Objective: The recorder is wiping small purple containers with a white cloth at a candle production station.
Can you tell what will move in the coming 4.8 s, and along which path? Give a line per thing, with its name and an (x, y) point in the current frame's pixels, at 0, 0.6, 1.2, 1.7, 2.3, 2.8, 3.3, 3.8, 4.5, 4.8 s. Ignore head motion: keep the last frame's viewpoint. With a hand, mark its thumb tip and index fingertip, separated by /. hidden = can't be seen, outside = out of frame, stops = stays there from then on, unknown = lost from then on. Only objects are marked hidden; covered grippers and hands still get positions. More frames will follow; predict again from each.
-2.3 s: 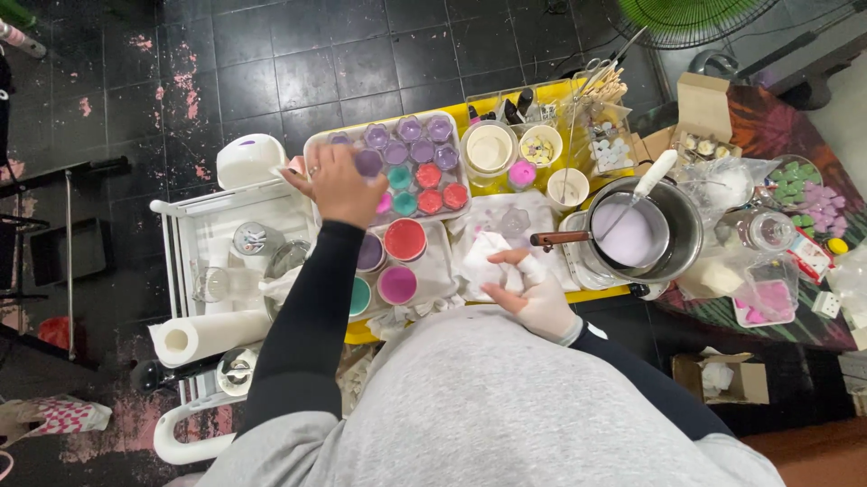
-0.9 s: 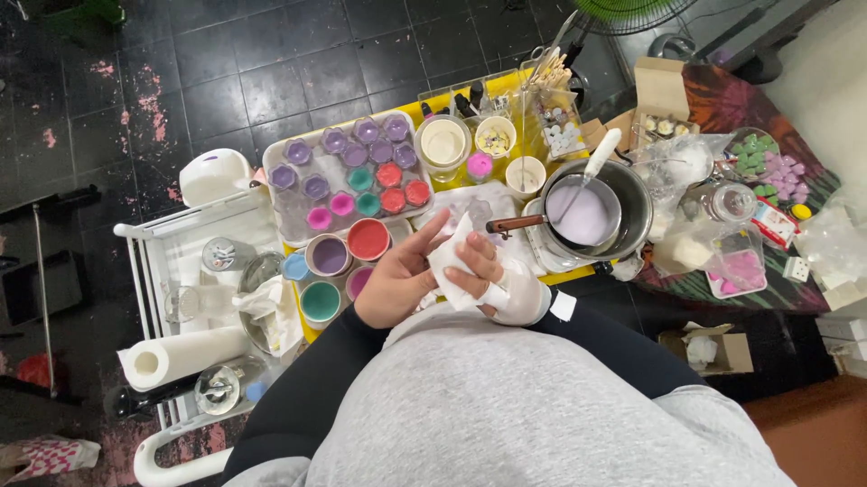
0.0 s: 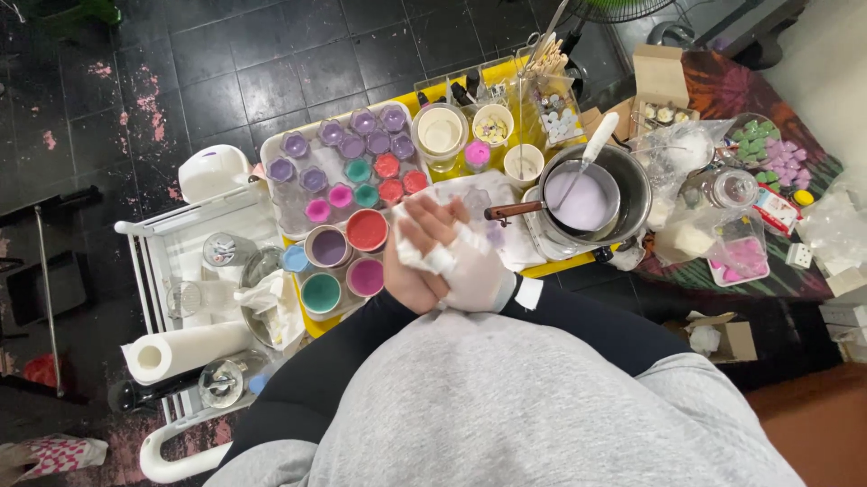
white cloth: (417, 241) (504, 219) (427, 249) (470, 228) (431, 238) (427, 274) (466, 205) (428, 228) (467, 207) (426, 212)
small purple candle container: (412, 231) (389, 234) (411, 239) (431, 243) (414, 234) (403, 227) (417, 225) (414, 220) (409, 213) (407, 215)
left hand: (389, 207)/(437, 203) (338, 200)/(391, 189) (377, 199)/(421, 181) (456, 267)/(428, 202) (396, 245)/(399, 193) (360, 207)/(398, 198) (381, 207)/(417, 200) (376, 217)/(450, 192) (402, 211)/(407, 188) (396, 215)/(435, 177)
right hand: (423, 265)/(402, 222) (497, 229)/(484, 197) (451, 284)/(420, 262) (481, 228)/(456, 206) (440, 262)/(425, 226) (460, 279)/(419, 268) (472, 223)/(462, 185) (443, 264)/(416, 242) (477, 225)/(469, 190) (431, 249)/(414, 218)

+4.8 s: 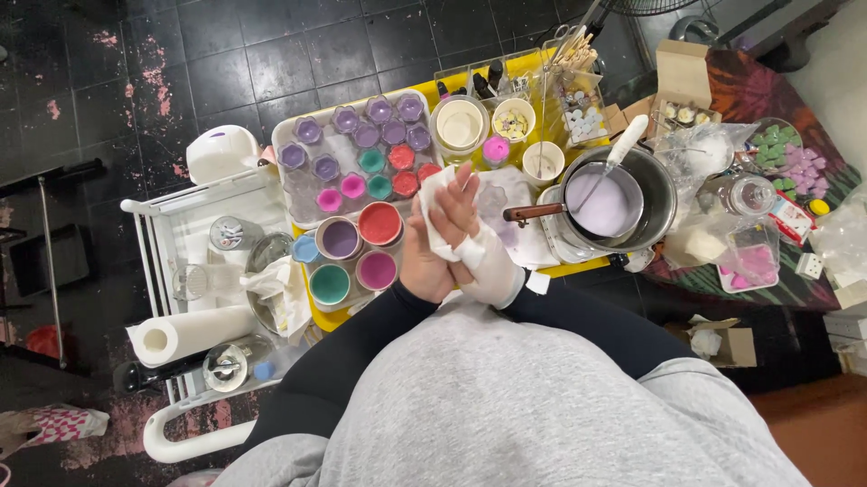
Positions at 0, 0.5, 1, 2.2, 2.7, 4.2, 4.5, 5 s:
white cloth: (438, 210) (443, 220) (461, 235) (468, 279) (472, 275) (457, 209) (438, 210) (438, 237)
small purple candle container: (418, 212) (415, 218) (412, 224) (330, 144) (340, 151) (339, 166) stops
small purple candle container: (345, 119) (345, 119) (345, 119) (345, 119) (345, 119) (420, 227) (417, 236) hidden
left hand: (407, 212)/(449, 174) (408, 217)/(456, 184) (403, 245)/(416, 198) (348, 155)/(319, 129) (348, 168)/(328, 141) (405, 236)/(388, 176) (378, 221)/(412, 186) (374, 217)/(423, 200)
right hand: (441, 247)/(425, 215) (450, 253)/(425, 227) (461, 249)/(442, 224) (493, 258)/(464, 257) (495, 254)/(468, 257) (471, 215)/(459, 198) (447, 248)/(433, 197) (449, 274)/(421, 251)

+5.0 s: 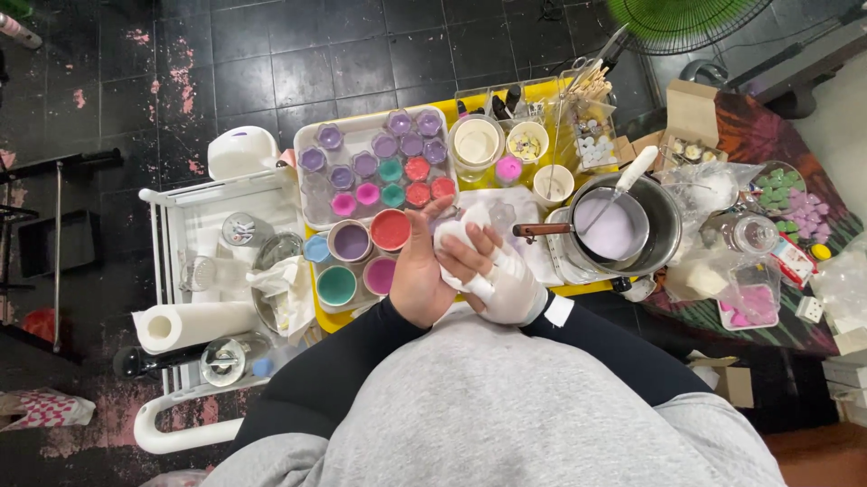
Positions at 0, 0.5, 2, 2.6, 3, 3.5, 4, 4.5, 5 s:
white cloth: (458, 243) (453, 233) (454, 231) (456, 232) (450, 281) (497, 216) (474, 225) (494, 217) (463, 243)
left hand: (400, 217)/(447, 205) (397, 206)/(437, 190) (405, 195)/(467, 202) (437, 191)/(487, 201) (403, 193)/(457, 211) (473, 243)/(450, 209) (472, 244)/(433, 202) (419, 195)/(456, 201) (428, 201)/(466, 199)
right hand: (465, 281)/(441, 255) (446, 275)/(431, 239) (460, 265)/(433, 240) (458, 262)/(433, 237) (481, 291)/(442, 280) (515, 207)/(504, 201) (484, 226)/(456, 202) (492, 213)/(491, 168) (470, 273)/(450, 248)

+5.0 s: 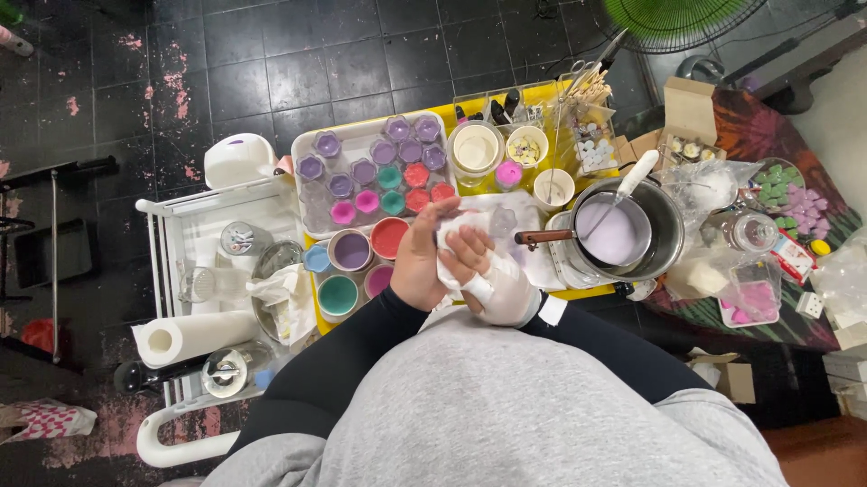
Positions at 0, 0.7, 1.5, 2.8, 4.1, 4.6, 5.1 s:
white cloth: (458, 248) (443, 281) (492, 267) (480, 277) (465, 260) (458, 235) (472, 236)
small purple candle container: (437, 226) (430, 226) (470, 254) (347, 138) stops
small purple candle container: (383, 153) (383, 153) (383, 153) (383, 153) (387, 170) (429, 216) (477, 270)
left hand: (420, 207)/(459, 202) (396, 203)/(445, 188) (490, 266)/(473, 229) (354, 152)/(351, 126) (394, 187)/(376, 161) (463, 254)/(462, 228) (482, 280)/(479, 243)
right hand: (466, 277)/(444, 253) (470, 294)/(431, 289) (495, 250)/(464, 227) (508, 270)/(485, 253) (482, 262)/(467, 256) (469, 262)/(453, 232) (499, 266)/(482, 245)

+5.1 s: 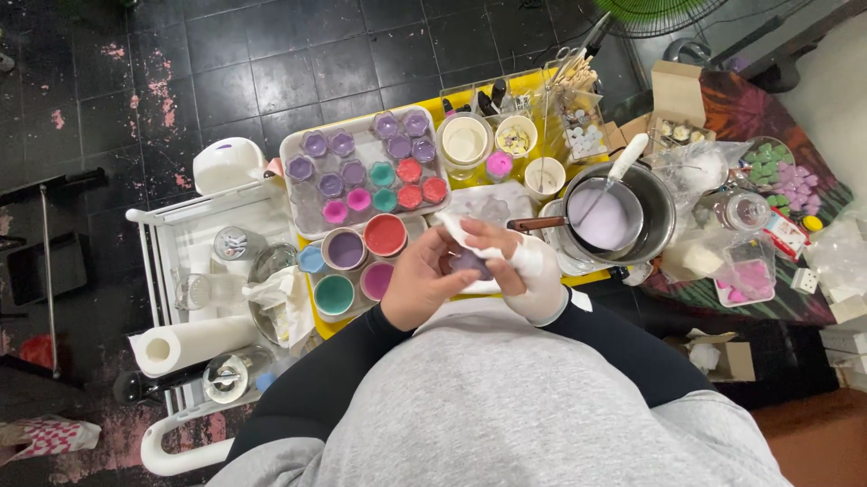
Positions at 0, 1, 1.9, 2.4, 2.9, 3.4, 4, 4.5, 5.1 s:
white cloth: (461, 230) (503, 257) (437, 214) (447, 226) (462, 227) (461, 228) (461, 228) (458, 227) (425, 248)
small purple candle container: (469, 264) (490, 279) hidden hidden hidden hidden hidden hidden hidden
left hand: (473, 274)/(469, 237) (500, 293)/(491, 260) (419, 206)/(474, 197) (439, 209)/(450, 198) (462, 213)/(458, 194) (462, 214)/(458, 194) (462, 214)/(459, 193) (435, 206)/(460, 195) (360, 198)/(437, 201)
right hand: (489, 259)/(471, 239) (502, 234)/(479, 250) (440, 262)/(419, 230) (577, 274)/(569, 253) (684, 248)/(679, 212) (676, 240)/(678, 211) (641, 229)/(630, 224) (508, 262)/(518, 223) (432, 264)/(410, 261)

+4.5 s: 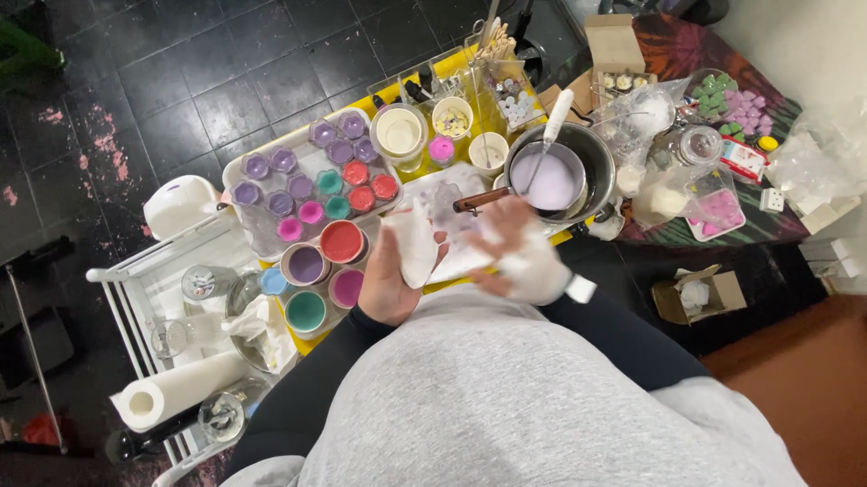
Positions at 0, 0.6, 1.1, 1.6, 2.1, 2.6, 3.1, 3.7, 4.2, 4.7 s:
white cloth: (413, 243) (383, 272) (431, 221) (414, 246) (439, 262) (367, 242) (393, 270) (425, 255) (432, 281) (440, 283)
small purple candle container: hidden hidden (364, 259) (386, 269) (392, 282) (375, 260) (362, 243) (383, 245) (398, 264) (308, 156)
left hand: (384, 228)/(410, 210) (299, 240)/(385, 223) (388, 264)/(347, 207) (427, 269)/(355, 232) (433, 290)/(364, 251) (309, 234)/(380, 211) (367, 241)/(358, 210) (407, 255)/(377, 215) (416, 271)/(390, 242) (327, 169)/(290, 119)
right hand: (470, 269)/(468, 231) (394, 286)/(369, 289) (425, 231)/(412, 212) (419, 255)/(387, 242) (430, 263)/(430, 282) (388, 264)/(354, 255) (410, 286)/(384, 279) (425, 246)/(398, 226) (432, 258)/(407, 252) (455, 271)/(430, 253)

